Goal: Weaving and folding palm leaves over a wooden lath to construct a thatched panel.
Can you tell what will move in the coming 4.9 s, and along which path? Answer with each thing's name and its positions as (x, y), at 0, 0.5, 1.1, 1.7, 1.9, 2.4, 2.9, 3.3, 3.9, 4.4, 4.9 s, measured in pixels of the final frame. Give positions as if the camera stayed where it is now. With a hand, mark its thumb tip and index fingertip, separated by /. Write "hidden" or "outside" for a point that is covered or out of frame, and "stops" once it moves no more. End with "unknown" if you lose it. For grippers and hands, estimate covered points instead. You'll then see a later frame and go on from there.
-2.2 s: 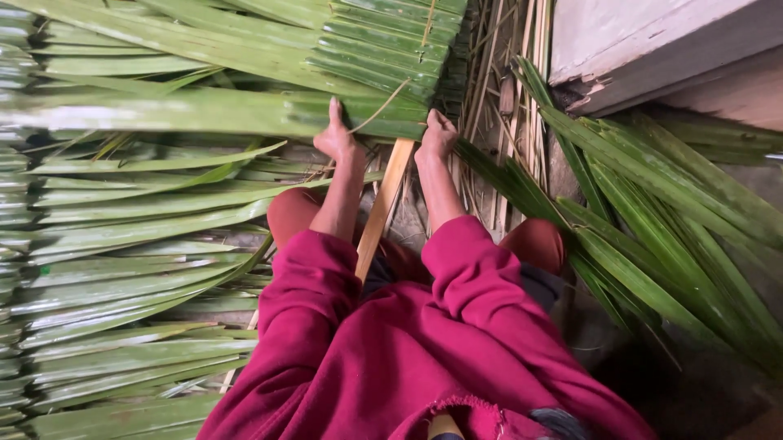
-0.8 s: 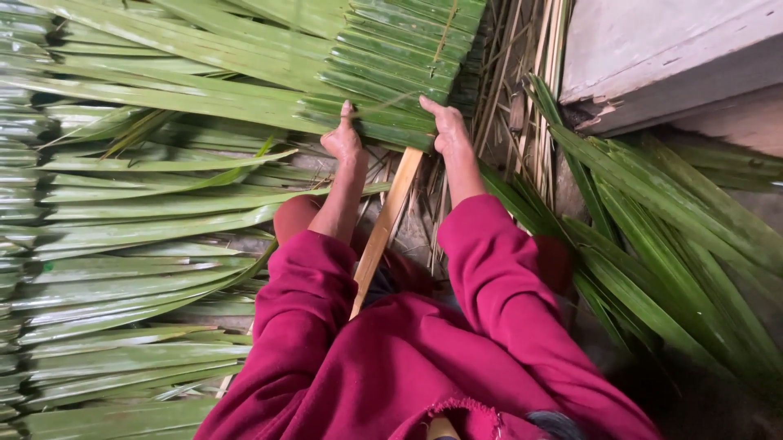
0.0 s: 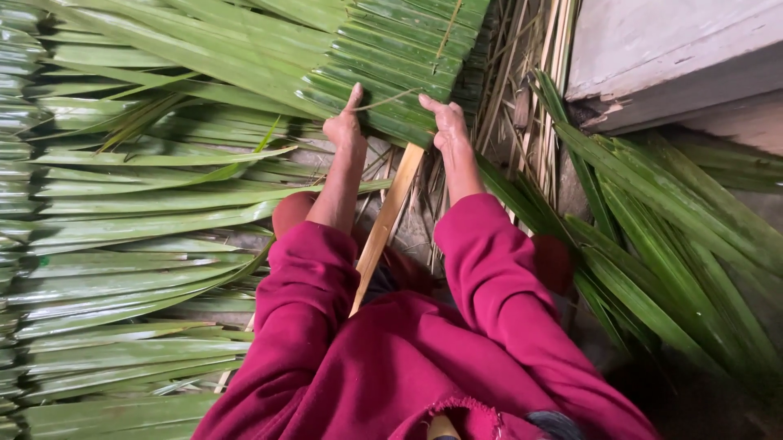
wooden lath: (389, 210) (391, 213) (393, 214) (397, 207) (401, 208) (406, 191) (407, 190) (403, 198) (410, 191) (405, 194) (404, 191)
thin stitching strip: (382, 103) (382, 103) (382, 103) (382, 103) (382, 103) (382, 103) (382, 103) (382, 103) (396, 122) (477, 61) (482, 73)
left hand: (368, 83)/(353, 108) (368, 77)/(354, 97) (366, 85)/(351, 103) (399, 94)/(389, 110) (412, 102)/(394, 111) (402, 107)/(390, 116) (403, 111)/(391, 120) (403, 113)/(391, 121) (410, 115)/(404, 113) (404, 110)/(392, 120) (402, 110)/(389, 121)
right hand: (427, 101)/(445, 105) (418, 99)/(431, 103) (415, 106)/(424, 107) (414, 103)/(425, 106) (416, 103)/(427, 106) (415, 103)/(426, 109) (413, 102)/(426, 112) (436, 105)/(459, 104) (451, 55)/(451, 57) (436, 95)/(437, 97) (426, 100)/(432, 103)

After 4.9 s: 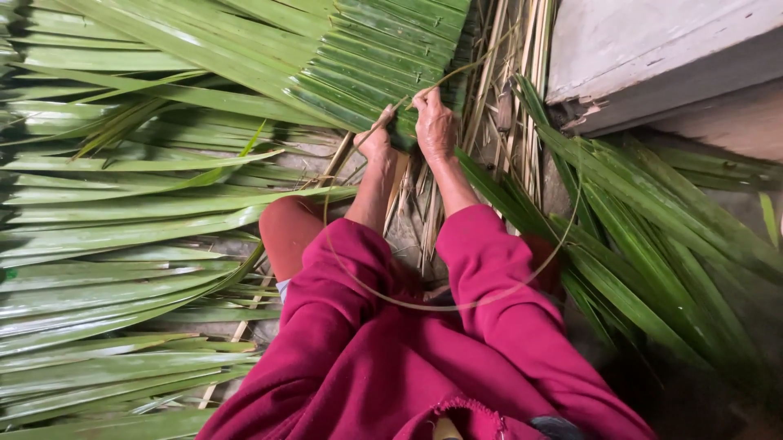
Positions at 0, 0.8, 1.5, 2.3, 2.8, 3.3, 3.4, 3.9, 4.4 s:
stitched palm thatch panel: (382, 61) (380, 66) (380, 65) (377, 63) (382, 57) (382, 51) (387, 52) (394, 49) (396, 54)
wooden lath: (394, 189) (394, 189) hidden hidden hidden (387, 192) (385, 201) (387, 205) (390, 206)
thin stitching strip: (471, 66) (449, 63) (422, 81) (400, 106) (403, 96) (361, 114) (361, 114) (354, 114) (349, 116)
left hand: (390, 109)/(377, 121) (390, 109)/(381, 120) (390, 109)/(378, 122) (386, 105)/(379, 117) (389, 105)/(380, 112) (387, 105)/(376, 113) (386, 103)/(374, 114) (401, 94)/(384, 109) (403, 91)/(391, 108)
right hand: (414, 98)/(420, 101) (409, 102)/(415, 100) (403, 106)/(414, 92) (398, 110)/(415, 90) (398, 112)/(409, 102) (416, 99)/(422, 92) (451, 103)/(456, 92) (425, 128)/(424, 123) (429, 132)/(428, 124)

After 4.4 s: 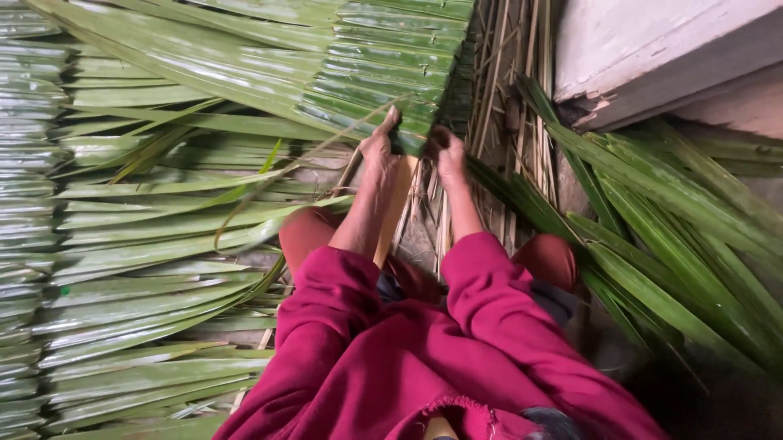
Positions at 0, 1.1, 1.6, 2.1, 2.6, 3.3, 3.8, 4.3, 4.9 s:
stitched palm thatch panel: (391, 67) (390, 75) (390, 76) (386, 74) (382, 70) (375, 71) (381, 67) (384, 66) (379, 72)
wooden lath: (394, 214) (395, 216) (395, 217) (395, 210) (394, 208) (393, 199) (393, 200) (395, 198) (394, 208)
thin stitching strip: (349, 130) (353, 141) (357, 139) (363, 134) (369, 173) (402, 130) (428, 97) (416, 103) (396, 118)
left hand: (400, 102)/(391, 119) (395, 110)/(391, 128) (395, 115)/(388, 131) (393, 121)/(385, 131) (389, 125)/(384, 136) (384, 122)/(378, 132) (384, 121)/(385, 131) (385, 123)/(381, 132) (389, 125)/(382, 135)
right hand: (428, 140)/(426, 132) (423, 133)/(413, 143) (421, 135)/(410, 139) (431, 127)/(433, 122) (388, 131)/(392, 132) (426, 186)/(415, 187) (462, 72)/(453, 62) (412, 94)/(407, 94) (386, 137)/(389, 138)

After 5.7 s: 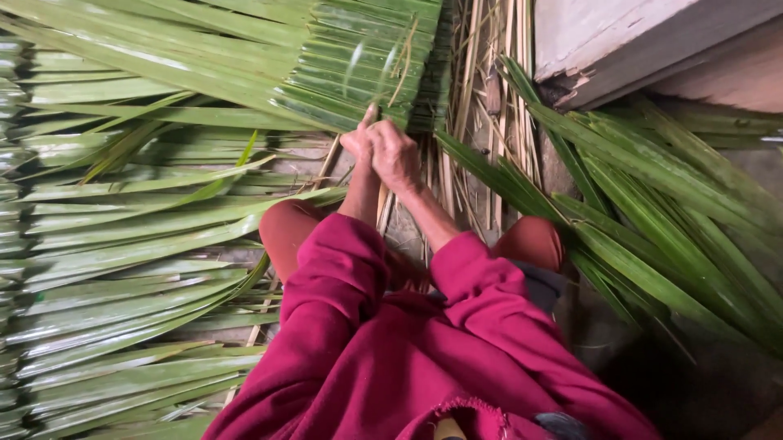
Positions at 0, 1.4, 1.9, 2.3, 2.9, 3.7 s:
thin stitching strip: (398, 79) (408, 89) (405, 93) (402, 95) (398, 99) (390, 106)

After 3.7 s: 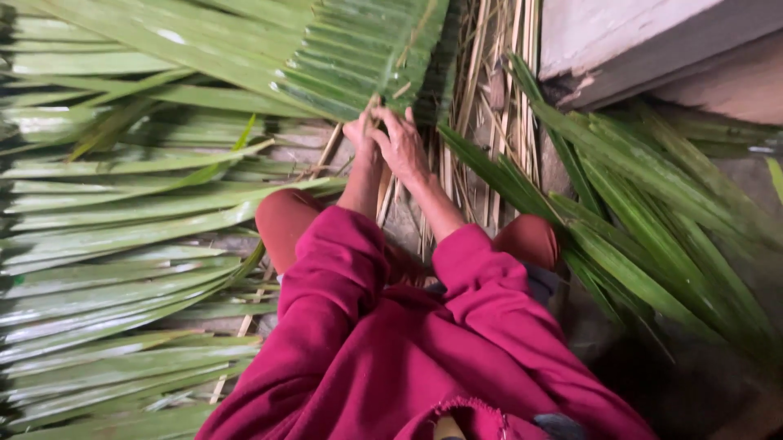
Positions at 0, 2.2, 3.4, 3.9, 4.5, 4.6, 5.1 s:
stitched palm thatch panel: (367, 55) (371, 58) (375, 59) (369, 57) (359, 60) (356, 62) (344, 57)
wooden lath: hidden hidden hidden hidden (365, 193) (364, 195) (351, 215)
thin stitching strip: (394, 93) (348, 117) (345, 120) (328, 121) (435, 125) (371, 34) (371, 34)
left hand: (372, 102)/(378, 113) (354, 136)/(363, 103) (297, 148)/(327, 143) (356, 76)/(376, 90) (357, 95)/(356, 119) (359, 110)/(351, 124) (379, 126)/(354, 100)
right hand: (368, 132)/(372, 115) (354, 128)/(348, 146) (358, 143)/(355, 163) (350, 144)/(346, 161) (400, 142)/(405, 120) (442, 144)/(449, 128) (564, 152)/(578, 139)

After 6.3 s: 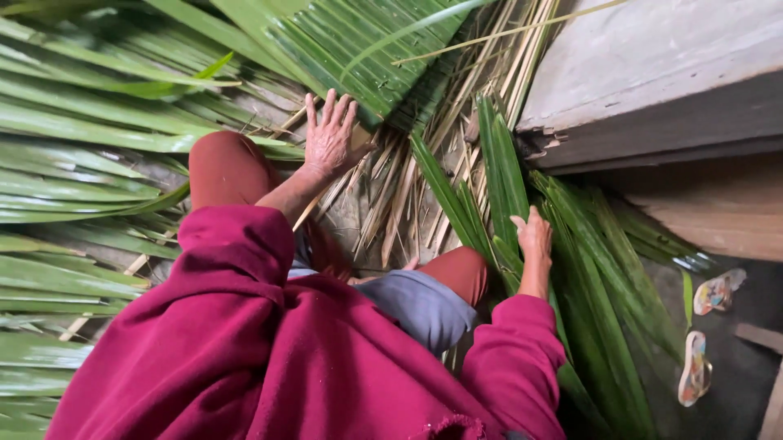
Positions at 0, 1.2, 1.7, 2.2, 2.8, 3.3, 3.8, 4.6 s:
stitched palm thatch panel: (361, 51) (375, 38) (376, 40) (376, 40) (376, 40) (376, 40) (376, 40) (392, 29)
wooden lath: (308, 208) (316, 204) (302, 183) (302, 183) (302, 183) (302, 183) (315, 190) (326, 195)
folded palm leaf: (269, 39) (272, 30) (268, 14) stops
pair of long green palm leaves: (520, 220) (515, 241) (472, 226) (466, 214) (464, 204) (444, 182) (444, 174) (439, 149)
left hand: (371, 146)/(354, 100) (380, 147)/(362, 101) (423, 207)/(419, 185) (370, 143)/(370, 147) (349, 124)/(351, 132) (369, 133)/(368, 132) (373, 118)/(373, 123) (350, 90)/(344, 98)
right hand: (513, 216)/(532, 207) (497, 229)/(511, 209) (458, 237)/(461, 205) (453, 196)/(468, 177) (477, 190)/(478, 185) (404, 139)/(410, 124) (401, 130)/(406, 118) (340, 168)/(346, 164)

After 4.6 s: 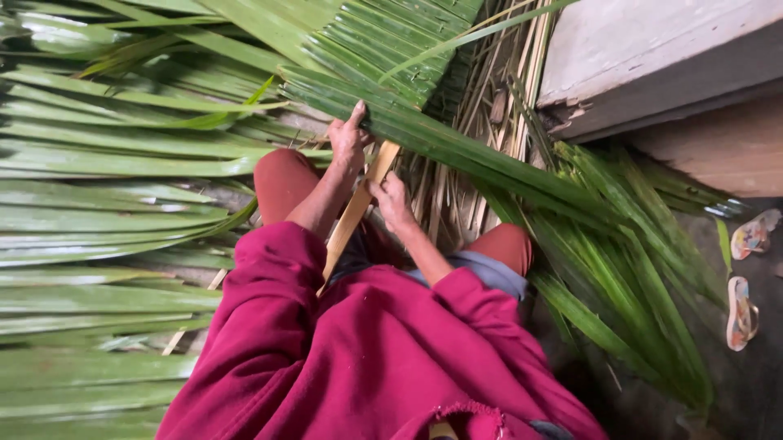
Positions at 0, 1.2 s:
wooden lath: (356, 208) (371, 198)
left hand: (360, 105)/(356, 113) (377, 93)/(375, 101)
right hand: (364, 180)/(368, 175) (431, 126)/(449, 133)

